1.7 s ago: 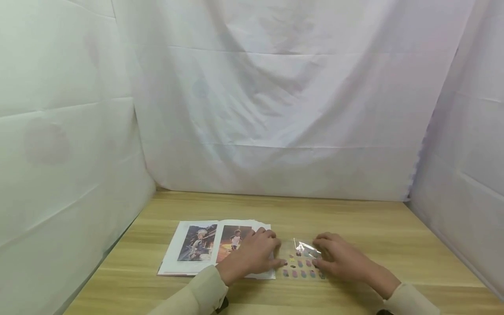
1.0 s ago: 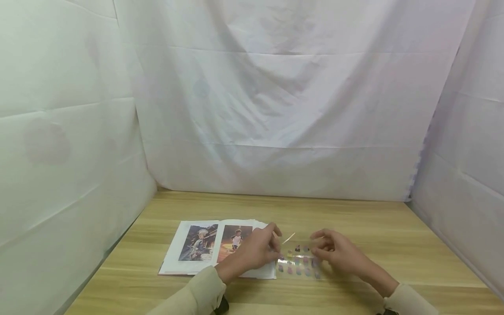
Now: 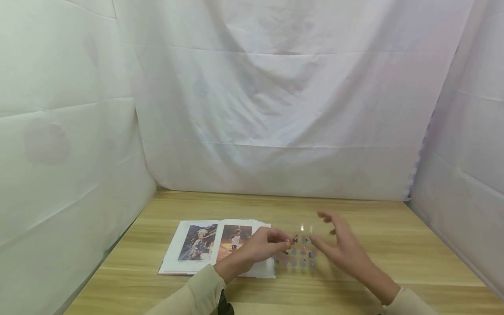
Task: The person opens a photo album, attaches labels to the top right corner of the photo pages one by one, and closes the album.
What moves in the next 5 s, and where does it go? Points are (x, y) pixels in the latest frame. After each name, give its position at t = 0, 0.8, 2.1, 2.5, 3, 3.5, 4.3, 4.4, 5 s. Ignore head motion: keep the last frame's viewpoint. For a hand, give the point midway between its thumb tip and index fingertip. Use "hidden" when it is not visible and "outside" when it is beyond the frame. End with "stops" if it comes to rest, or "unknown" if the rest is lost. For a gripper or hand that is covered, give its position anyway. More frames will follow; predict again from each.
clear sticker sheet: (298, 248) (290, 248) (291, 248) (294, 247) (294, 251) (295, 251) (297, 258) (297, 259) (301, 261)
small dark sticker: hidden hidden (294, 241) (297, 240) (300, 237) (303, 233) stops
left hand: (293, 246) (293, 243) (295, 246) (296, 248) (292, 248) (292, 251) (286, 254) (284, 258) (285, 259)
right hand: (313, 231) (294, 246) (297, 246) (301, 245) (304, 241) (309, 238) stops

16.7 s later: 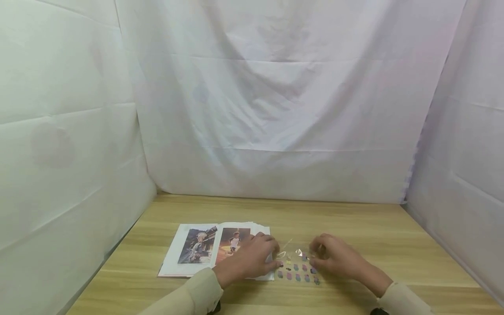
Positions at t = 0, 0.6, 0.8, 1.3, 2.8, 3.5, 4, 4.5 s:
clear sticker sheet: (297, 262) (297, 263) (297, 263) (297, 262) (295, 253) stops
left hand: (281, 262) (280, 261) (280, 261) (291, 250) (298, 247) stops
right hand: (312, 259) (312, 251) (313, 253) (312, 247) (300, 252) (301, 250) (303, 249) (306, 245)

